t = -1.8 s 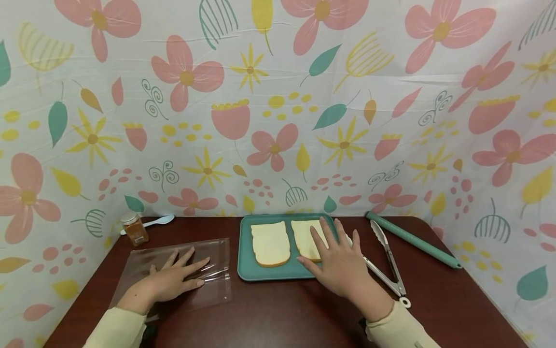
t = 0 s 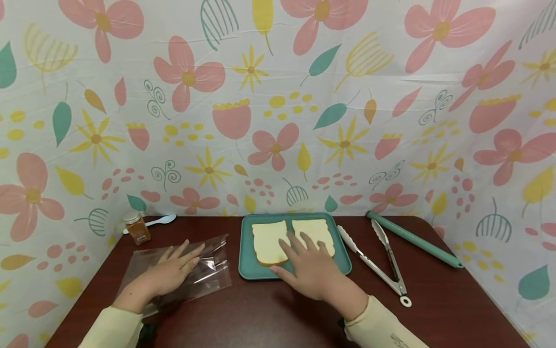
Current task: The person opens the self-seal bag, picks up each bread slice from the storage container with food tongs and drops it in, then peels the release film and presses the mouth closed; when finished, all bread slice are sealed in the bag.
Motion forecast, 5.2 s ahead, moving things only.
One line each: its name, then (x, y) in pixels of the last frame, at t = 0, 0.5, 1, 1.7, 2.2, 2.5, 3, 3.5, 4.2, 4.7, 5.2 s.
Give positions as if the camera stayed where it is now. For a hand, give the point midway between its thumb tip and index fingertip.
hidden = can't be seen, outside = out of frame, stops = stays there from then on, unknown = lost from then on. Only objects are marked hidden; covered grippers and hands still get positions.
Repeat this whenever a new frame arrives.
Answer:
right hand: (283, 254) (239, 269) (227, 281) (230, 276) (237, 278) (238, 277) (238, 277) (238, 274) (253, 264) (291, 251) (364, 235)

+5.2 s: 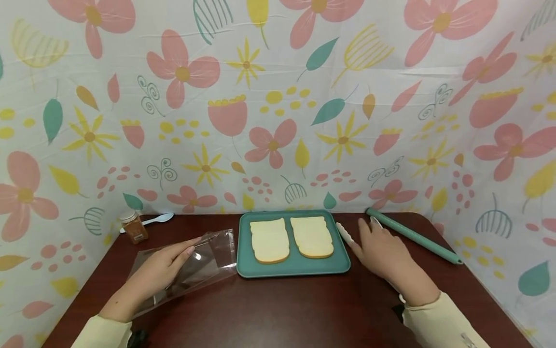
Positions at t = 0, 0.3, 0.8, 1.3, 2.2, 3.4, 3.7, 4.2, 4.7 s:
white-tipped metal food tongs: (380, 255) (380, 255) (379, 255) (379, 255) (379, 254) (376, 242) (369, 239) (346, 239) (324, 254)
right hand: (363, 232) (385, 235) (385, 241) (385, 246) (385, 245) (381, 234) (375, 229) (351, 228) (325, 245)

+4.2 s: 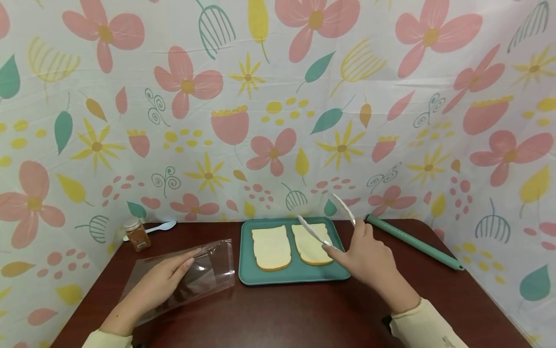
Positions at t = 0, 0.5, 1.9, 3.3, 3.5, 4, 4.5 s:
white-tipped metal food tongs: (347, 245) (325, 260) (293, 277) (290, 271) stops
right hand: (351, 233) (326, 251) (298, 268) (296, 264) stops

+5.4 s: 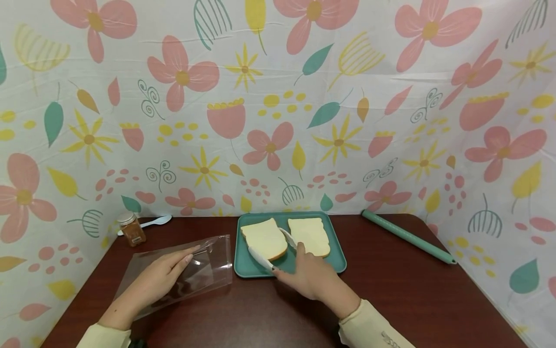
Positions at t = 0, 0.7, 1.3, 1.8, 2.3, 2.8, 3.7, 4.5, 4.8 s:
slice of white bread: (264, 240) (266, 239) (261, 242) (259, 250) (257, 254) (250, 262) (238, 271) stops
left hand: (206, 251) (205, 251) (204, 251) (206, 253) (206, 255) (206, 257) (207, 258) (209, 262) (209, 263)
right hand: (296, 258) (300, 259) (299, 262) (301, 264) (303, 263) (296, 264) (286, 267) stops

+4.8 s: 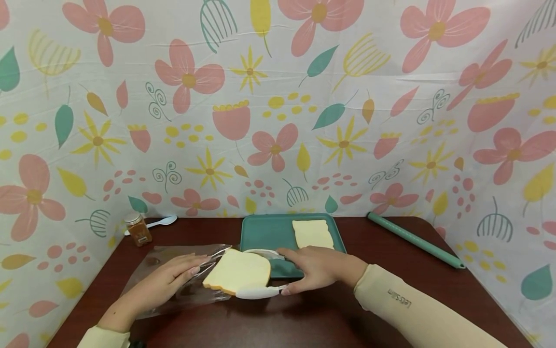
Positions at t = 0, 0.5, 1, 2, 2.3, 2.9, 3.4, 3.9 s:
white-tipped metal food tongs: (287, 272) (283, 275) (279, 270) (262, 271) (261, 270) (257, 272) (254, 273) (252, 272)
slice of white bread: (238, 273) (235, 281) (232, 276) (217, 277) (218, 276) (214, 276) (210, 279) (208, 277)
right hand: (288, 268) (286, 273) (282, 269) (264, 267) (264, 268) (261, 269) stops

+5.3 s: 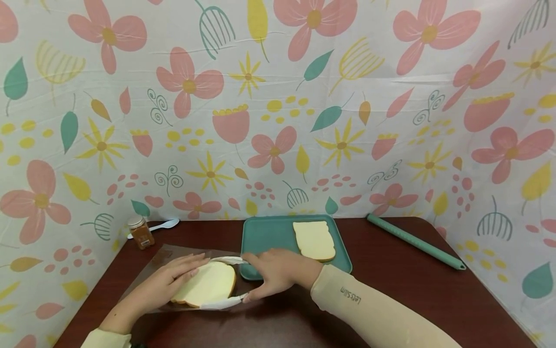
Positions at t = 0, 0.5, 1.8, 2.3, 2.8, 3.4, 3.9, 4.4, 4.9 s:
white-tipped metal food tongs: (248, 278) (245, 278) (239, 277) (237, 275) (232, 273) (233, 278) (233, 278) (233, 274) (248, 276)
right hand: (252, 277) (250, 277) (247, 278) (244, 277) (239, 276) (238, 280) (238, 279) (239, 274) (252, 276)

